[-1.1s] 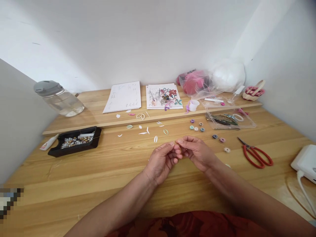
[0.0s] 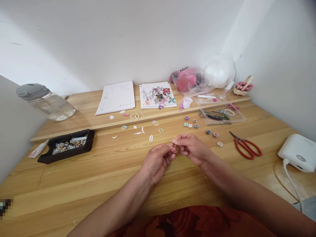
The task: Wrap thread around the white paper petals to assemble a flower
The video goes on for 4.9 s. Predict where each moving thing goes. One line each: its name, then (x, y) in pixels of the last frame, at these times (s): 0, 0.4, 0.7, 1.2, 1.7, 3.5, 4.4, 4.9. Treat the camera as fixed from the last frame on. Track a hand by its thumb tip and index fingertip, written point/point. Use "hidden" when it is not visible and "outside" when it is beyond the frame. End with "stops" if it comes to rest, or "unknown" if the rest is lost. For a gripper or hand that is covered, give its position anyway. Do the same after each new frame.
red-handled scissors: (245, 146) (245, 146) (245, 146) (245, 146) (245, 146) (240, 144) (212, 146) (178, 150)
thin thread-wrapped paper petal: (172, 143) (172, 142) (170, 143) (170, 144) (171, 143) (157, 134) (132, 123) (134, 122)
left hand: (174, 144)/(175, 147) (173, 144)/(174, 146) (171, 144)/(172, 145) (173, 144)/(172, 147) (172, 144)/(173, 146) (156, 134)/(156, 134) (136, 120)/(135, 133) (137, 121)/(135, 132)
right hand: (172, 141)/(180, 145) (172, 139)/(179, 144) (177, 130)/(173, 135) (174, 134)/(178, 139) (172, 139)/(176, 143) (240, 143)/(246, 150) unknown

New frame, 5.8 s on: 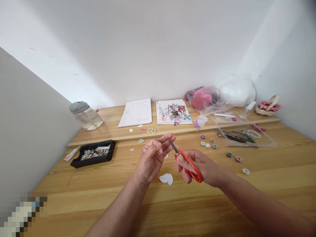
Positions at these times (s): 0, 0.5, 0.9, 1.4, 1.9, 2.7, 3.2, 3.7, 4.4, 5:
red-handled scissors: (186, 162) (187, 160) (196, 154) (196, 147) (199, 156) (202, 161) (201, 161) (203, 153) (199, 164) (204, 159)
thin thread-wrapped paper petal: (160, 144) (163, 146) (163, 145) (176, 155) (179, 165) hidden hidden hidden (189, 161) (186, 157)
left hand: (162, 143)/(160, 154) (166, 147)/(162, 157) (165, 145)/(162, 156) (177, 158)/(174, 168) (184, 170)/(177, 180) (136, 161)/(131, 166) (141, 164)/(147, 161) (205, 179)/(201, 182) (191, 157)/(190, 159) (187, 153)/(183, 154)
right hand: (175, 158)/(181, 172) (177, 153)/(183, 169) (184, 156)/(192, 160) (185, 144)/(188, 153) (189, 153)/(190, 160) (188, 163)/(192, 164) (189, 161)/(191, 163) (192, 161)/(195, 162) (188, 165)/(190, 169) (191, 160)/(191, 158)

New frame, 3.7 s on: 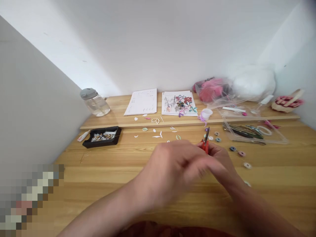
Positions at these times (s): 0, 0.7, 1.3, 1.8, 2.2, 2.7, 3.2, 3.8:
red-handled scissors: (205, 142) (200, 153) (205, 149) (205, 150) (203, 149) stops
left hand: (202, 161)/(199, 165) (192, 145)/(191, 148) (189, 141)/(185, 142) (187, 142)/(185, 140) (188, 144)/(187, 142) stops
right hand: (193, 149)/(196, 150) (189, 153)/(190, 156) (192, 148)/(192, 147) (193, 147)/(196, 151) (191, 148)/(194, 150) (190, 151)/(193, 153) (190, 149)/(193, 151) (191, 148)/(192, 149)

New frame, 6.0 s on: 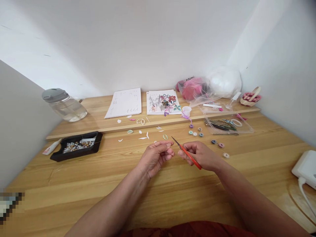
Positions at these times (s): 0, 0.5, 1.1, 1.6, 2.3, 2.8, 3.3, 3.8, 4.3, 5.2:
red-handled scissors: (188, 154) (188, 155) (187, 155) (190, 154) (191, 152) (190, 140) (192, 140) (190, 140) (191, 138) (186, 128)
thin thread-wrapped paper petal: (171, 144) (171, 144) (170, 145) (171, 142) (175, 139) (178, 140) hidden hidden hidden hidden
left hand: (170, 147)/(172, 143) (170, 146)/(172, 143) (170, 145)/(172, 144) (174, 142)/(178, 135) (180, 138)/(176, 139) (179, 138)/(176, 139) (139, 138)/(142, 143) (114, 153)/(116, 150) (144, 146)/(148, 146) (170, 131)/(169, 135)
right hand: (176, 155)/(187, 159) (176, 155)/(187, 159) (176, 155)/(186, 159) (180, 152)/(187, 163) (180, 148)/(188, 160) (181, 138)/(182, 144) (180, 140)/(186, 144) (179, 141)/(184, 144) (181, 138)/(185, 142) (175, 126)/(179, 133)

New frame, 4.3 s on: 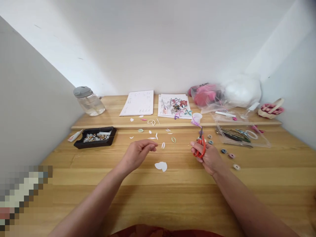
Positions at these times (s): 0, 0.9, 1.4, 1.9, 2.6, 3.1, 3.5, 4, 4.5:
red-handled scissors: (200, 144) (195, 134) (200, 131) (198, 130) (193, 133) (192, 133) (193, 132) stops
left hand: (154, 145)/(157, 146) (180, 135)/(178, 139) (174, 130)/(173, 133) (185, 125)/(184, 127) (180, 127)/(181, 125) (180, 128)/(180, 127) (183, 132)/(184, 131) (186, 134)/(186, 134) (185, 135)/(186, 135)
right hand: (190, 143)/(194, 147) (185, 131)/(188, 138) (190, 128)/(192, 133) (189, 125)/(189, 131) (184, 129)/(185, 134) (184, 131)/(184, 134) (183, 131)/(187, 135) stops

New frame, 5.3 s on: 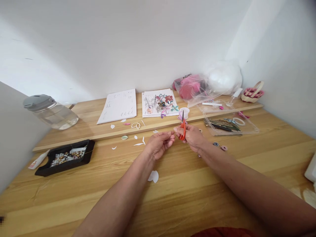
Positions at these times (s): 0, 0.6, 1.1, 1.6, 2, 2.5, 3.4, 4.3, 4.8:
red-handled scissors: (183, 128) (181, 130) (180, 130) (182, 129) (181, 130) (183, 129) (182, 128) (183, 128) (195, 140)
left hand: (171, 134)/(174, 133) (172, 136)/(174, 131) (171, 134)/(169, 128) (175, 132)/(174, 136) (172, 132)/(173, 136) (172, 132)/(171, 129) (173, 133)/(172, 136) (171, 134)/(172, 135) (169, 134)/(170, 133)
right hand: (172, 129)/(177, 133) (171, 134)/(173, 135) (170, 133)/(172, 134) (172, 131)/(175, 133) (171, 132)/(174, 133) (174, 129)/(176, 131) (173, 131)/(177, 132) (173, 129)/(177, 131) (182, 140)/(193, 146)

